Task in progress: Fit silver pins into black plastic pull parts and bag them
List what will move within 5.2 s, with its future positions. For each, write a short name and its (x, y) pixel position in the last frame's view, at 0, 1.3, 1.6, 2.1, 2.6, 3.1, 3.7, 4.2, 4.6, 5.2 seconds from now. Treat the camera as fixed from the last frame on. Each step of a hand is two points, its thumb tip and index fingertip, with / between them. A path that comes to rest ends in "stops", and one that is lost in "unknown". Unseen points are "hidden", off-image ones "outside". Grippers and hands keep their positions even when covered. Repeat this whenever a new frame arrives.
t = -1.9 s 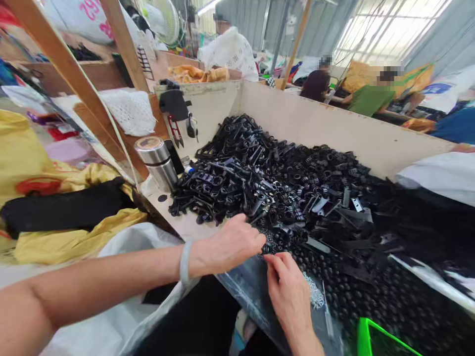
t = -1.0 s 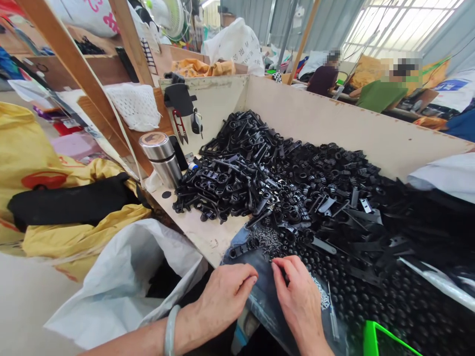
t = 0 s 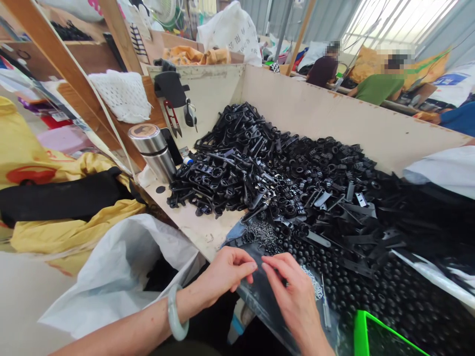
black plastic pull body with ring end: (242, 240) (242, 240) (242, 240) (242, 240) (242, 240) (242, 240) (242, 240) (246, 241) (259, 280) (260, 293)
left hand: (258, 264)/(257, 272) (272, 293)/(271, 304) (275, 298)/(275, 307) (273, 299)/(275, 313) (272, 292)/(271, 302) (268, 289)/(266, 292) (266, 296)/(269, 308) (242, 248)/(246, 242) (265, 295)/(260, 283) (263, 315)/(268, 303)
right hand: (268, 265)/(262, 263) (274, 303)/(271, 298) (277, 303)/(276, 301) (275, 307)/(272, 304) (275, 307)/(271, 291) (272, 299)/(272, 292) (269, 296)/(271, 292) (270, 306)/(270, 298) (272, 307)/(270, 300) (266, 317)/(262, 303)

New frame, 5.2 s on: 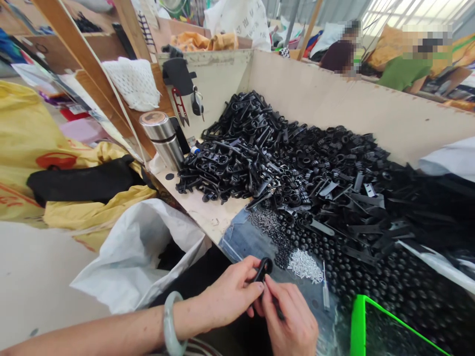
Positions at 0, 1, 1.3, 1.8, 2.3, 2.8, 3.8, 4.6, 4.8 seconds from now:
black plastic pull body with ring end: (262, 272) (262, 277) (262, 278) (262, 277) (263, 275) (263, 273) (261, 276) (255, 262) (254, 262)
left hand: (264, 290)/(269, 281) (259, 290)/(265, 283) (257, 290)/(264, 284) (256, 290)/(265, 283) (257, 293)/(267, 282) (258, 291)/(267, 282) (258, 297)/(266, 284) (260, 263)/(263, 260) (260, 264)/(261, 260)
right hand: (266, 292)/(263, 280) (265, 296)/(263, 284) (266, 299)/(262, 284) (266, 295)/(264, 285) (268, 293)/(264, 286) (271, 289)/(265, 285) (268, 311)/(257, 280) (324, 227)/(321, 225) (331, 233)/(332, 232)

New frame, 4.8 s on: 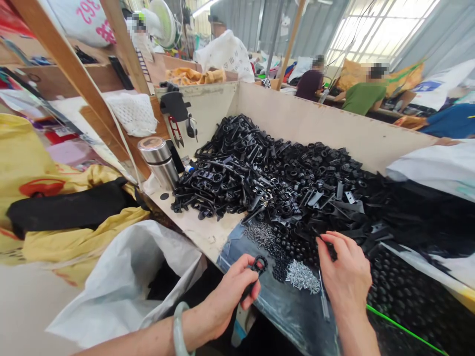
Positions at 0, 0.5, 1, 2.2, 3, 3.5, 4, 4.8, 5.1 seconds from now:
black plastic pull body with ring end: (253, 276) (253, 267) (258, 271) (258, 284) (273, 299) (273, 301) (267, 299) (256, 278) (260, 272)
flat black plastic cover plate: (331, 251) hidden hidden (273, 305) (281, 323) (282, 322) (277, 320) (275, 293) (265, 300)
left hand: (258, 277)/(259, 274) (257, 271)/(255, 268) (257, 268)/(262, 261) (264, 286)/(263, 266) (275, 315)/(283, 285) (272, 320)/(288, 288) (271, 316)/(279, 288) (263, 284)/(267, 268) (269, 278)/(267, 260)

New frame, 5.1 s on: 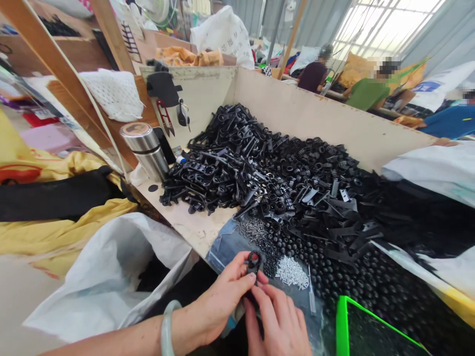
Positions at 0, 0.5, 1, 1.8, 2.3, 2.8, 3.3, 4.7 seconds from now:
black plastic pull body with ring end: (251, 270) (255, 273) (257, 274) (254, 273) (261, 297) (262, 301) (266, 295) (271, 284)
flat black plastic cover plate: (254, 299) (258, 289) (259, 288) (256, 288) (254, 301) (255, 305) (255, 296) (265, 289)
left hand: (259, 277)/(258, 257) (265, 275)/(263, 264) (267, 278)/(266, 271) (264, 272)/(265, 274) (262, 314)/(264, 258) (259, 315)/(271, 263) (259, 309)/(261, 250) (273, 295)/(277, 291)
right hand: (255, 300)/(254, 287) (262, 300)/(263, 283) (260, 299)/(261, 285) (255, 303)/(257, 287) (263, 299)/(258, 296) (258, 311)/(253, 304) (260, 304)/(261, 289) (273, 295)/(267, 275)

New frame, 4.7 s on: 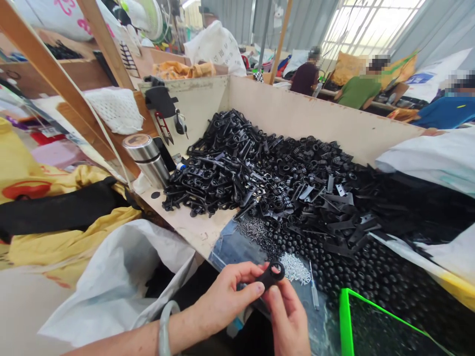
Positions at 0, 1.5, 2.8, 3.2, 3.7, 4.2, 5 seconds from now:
black plastic pull body with ring end: (269, 277) (263, 281) (257, 276) (264, 285) (252, 272) stops
small silver pin: hidden hidden hidden (283, 294) (269, 288) (268, 290) (267, 282)
left hand: (269, 285)/(274, 282) (301, 252)/(297, 250) (261, 270)/(268, 267) (260, 287)/(271, 286) (256, 289)/(266, 287) (260, 278)/(269, 276) (259, 276)/(268, 273)
right hand: (271, 286)/(266, 269) (293, 302)/(290, 293) (276, 295)/(270, 290) (281, 298)/(280, 295) (273, 295)/(270, 290) (271, 294)/(268, 296) (269, 286)/(268, 294)

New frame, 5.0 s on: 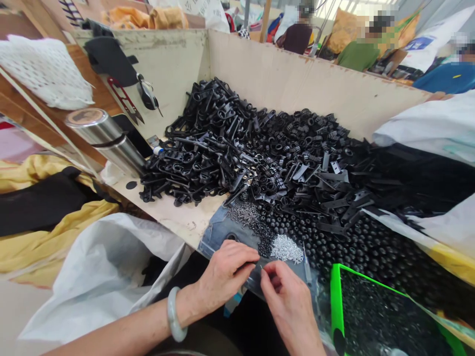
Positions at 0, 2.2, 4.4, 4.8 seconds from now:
black plastic pull body with ring end: (249, 259) (238, 246) (142, 260) hidden
left hand: (253, 264)/(261, 261) (252, 265)/(255, 269) (141, 262)/(150, 256) (181, 246)/(191, 242)

